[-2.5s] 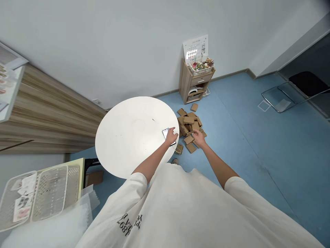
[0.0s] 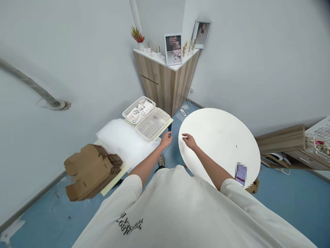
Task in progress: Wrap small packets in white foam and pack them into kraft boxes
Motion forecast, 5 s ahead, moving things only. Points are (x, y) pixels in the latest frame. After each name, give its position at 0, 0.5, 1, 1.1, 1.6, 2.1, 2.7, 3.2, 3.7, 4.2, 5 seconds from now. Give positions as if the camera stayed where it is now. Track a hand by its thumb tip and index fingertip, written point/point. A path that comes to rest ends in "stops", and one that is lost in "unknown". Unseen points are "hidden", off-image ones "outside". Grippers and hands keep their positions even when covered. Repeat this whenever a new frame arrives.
small clear plastic hinged case: hidden hidden hidden hidden (163, 118) (175, 119) (210, 150) (214, 154) stops
left hand: (172, 137)/(172, 133) (162, 122)/(164, 117) (162, 121)/(165, 116) (162, 121)/(165, 116) (158, 119)/(161, 113) (171, 119)/(174, 114) (207, 151)/(209, 146) (211, 158)/(212, 152) (211, 159)/(211, 154) (208, 157)/(209, 151) (210, 151)/(210, 150)
right hand: (183, 138)/(182, 135) (170, 124)/(170, 121) (166, 119)/(167, 118) (166, 119)/(166, 118) (166, 117)/(166, 117) (178, 120)/(178, 119) (214, 154)/(213, 151) (216, 161)/(214, 158) (217, 160)/(217, 155) (215, 159)/(215, 155) (218, 155)/(214, 155)

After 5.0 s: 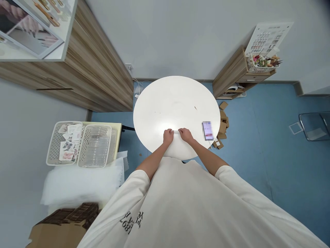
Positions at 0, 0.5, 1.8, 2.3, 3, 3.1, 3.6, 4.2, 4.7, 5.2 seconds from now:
small pink printed packet: hidden hidden hidden hidden hidden hidden hidden hidden (56, 156) (67, 142)
left hand: (172, 131)/(173, 130) (173, 131)/(173, 129) (173, 139)/(173, 134) (167, 140)/(165, 135) (120, 153)/(118, 147) (111, 156)/(109, 150) (65, 164)/(64, 159) (64, 157)/(62, 156) (67, 156)/(57, 153) (80, 144)/(70, 137)
right hand: (180, 131)/(178, 133) (181, 133)/(179, 133) (179, 139)/(177, 135) (182, 137)/(180, 134) (137, 141)/(133, 140) (127, 144)/(124, 143) (85, 157)/(82, 157) (70, 158)/(69, 158) (78, 153)/(76, 153) (90, 139)/(90, 138)

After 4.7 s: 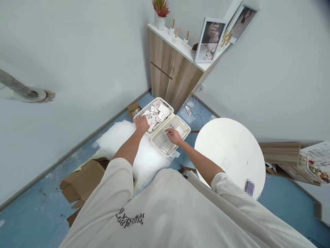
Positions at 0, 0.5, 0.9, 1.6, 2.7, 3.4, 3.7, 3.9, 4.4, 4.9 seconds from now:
small clear plastic hinged case: (225, 165) (225, 165) (225, 165) (225, 165) (225, 165) (227, 166) (226, 166) (225, 167) (223, 166) (213, 153)
small pink printed packet: (148, 121) (175, 124) (210, 147) (234, 177) (236, 171) (236, 171) (236, 171) (233, 170) (227, 168) (213, 153)
left hand: (149, 125)/(145, 117) (174, 129)/(174, 120) (205, 150)/(207, 142) (227, 176)/(227, 171) (222, 165)/(222, 160) (227, 164)/(226, 158) (225, 166)/(226, 161) (222, 167)/(224, 162) (217, 174)/(222, 170) (216, 175)/(222, 171)
right hand: (168, 133)/(164, 131) (185, 132)/(182, 130) (212, 149)/(210, 149) (233, 175)/(232, 175) (232, 172)/(231, 167) (234, 170)/(234, 163) (233, 173)/(233, 166) (231, 176)/(231, 168) (225, 181)/(224, 172) (223, 182)/(223, 171)

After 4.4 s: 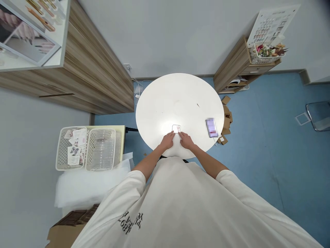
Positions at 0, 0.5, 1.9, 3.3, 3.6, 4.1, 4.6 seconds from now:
small clear plastic hinged case: (176, 129) (161, 126) stops
small pink printed packet: (176, 129) (161, 126) stops
white foam sheet: (91, 186) (91, 186) (91, 186) (91, 186) (91, 186) (88, 188) (85, 192)
left hand: (171, 141)/(175, 134) (171, 144)/(176, 134) (159, 153)/(162, 140) (111, 196)/(106, 186) (103, 196)/(100, 187) (96, 198)/(92, 189) (99, 201)/(92, 192)
right hand: (182, 141)/(179, 133) (181, 143)/(178, 133) (167, 150)/(167, 138) (133, 187)/(131, 178) (123, 193)/(121, 185) (119, 194)/(117, 186) (99, 196)/(98, 191)

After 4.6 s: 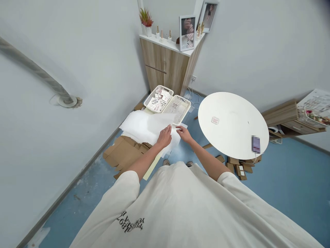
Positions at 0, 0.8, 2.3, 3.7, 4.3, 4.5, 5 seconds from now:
small clear plastic hinged case: (215, 121) (215, 121) (215, 121) (229, 127) stops
small pink printed packet: (215, 121) (215, 121) (215, 121) (228, 127) (230, 128) (231, 128) hidden
white foam sheet: (162, 125) (213, 129) (225, 134) stops
left hand: (171, 135)/(172, 126) (214, 138)/(220, 134) (222, 136)/(223, 136) (228, 128)/(230, 125) (230, 130)/(232, 127) (230, 130)/(232, 127) (227, 130)/(227, 130)
right hand: (178, 130)/(176, 128) (228, 131)/(228, 129) (237, 141)/(236, 139) (235, 140)/(232, 137) (235, 139)/(232, 138) (236, 139)/(232, 138) (236, 134)/(235, 133)

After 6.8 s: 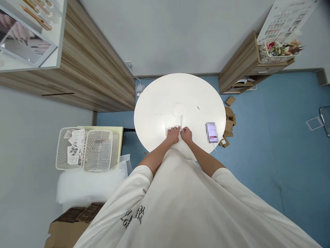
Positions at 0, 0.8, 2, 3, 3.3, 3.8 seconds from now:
white foam sheet: (174, 124) (173, 127) (176, 124) (177, 128) (176, 131) (176, 130)
left hand: (176, 138)/(180, 128) (167, 137)/(163, 132) (174, 131)/(177, 130) (177, 141)/(178, 134) (176, 140)/(176, 137) (175, 140)/(172, 131)
right hand: (183, 132)/(183, 131) (179, 137)/(176, 132) (181, 138)/(177, 130) (182, 141)/(179, 136) (180, 140)/(178, 137) (178, 130)/(177, 125)

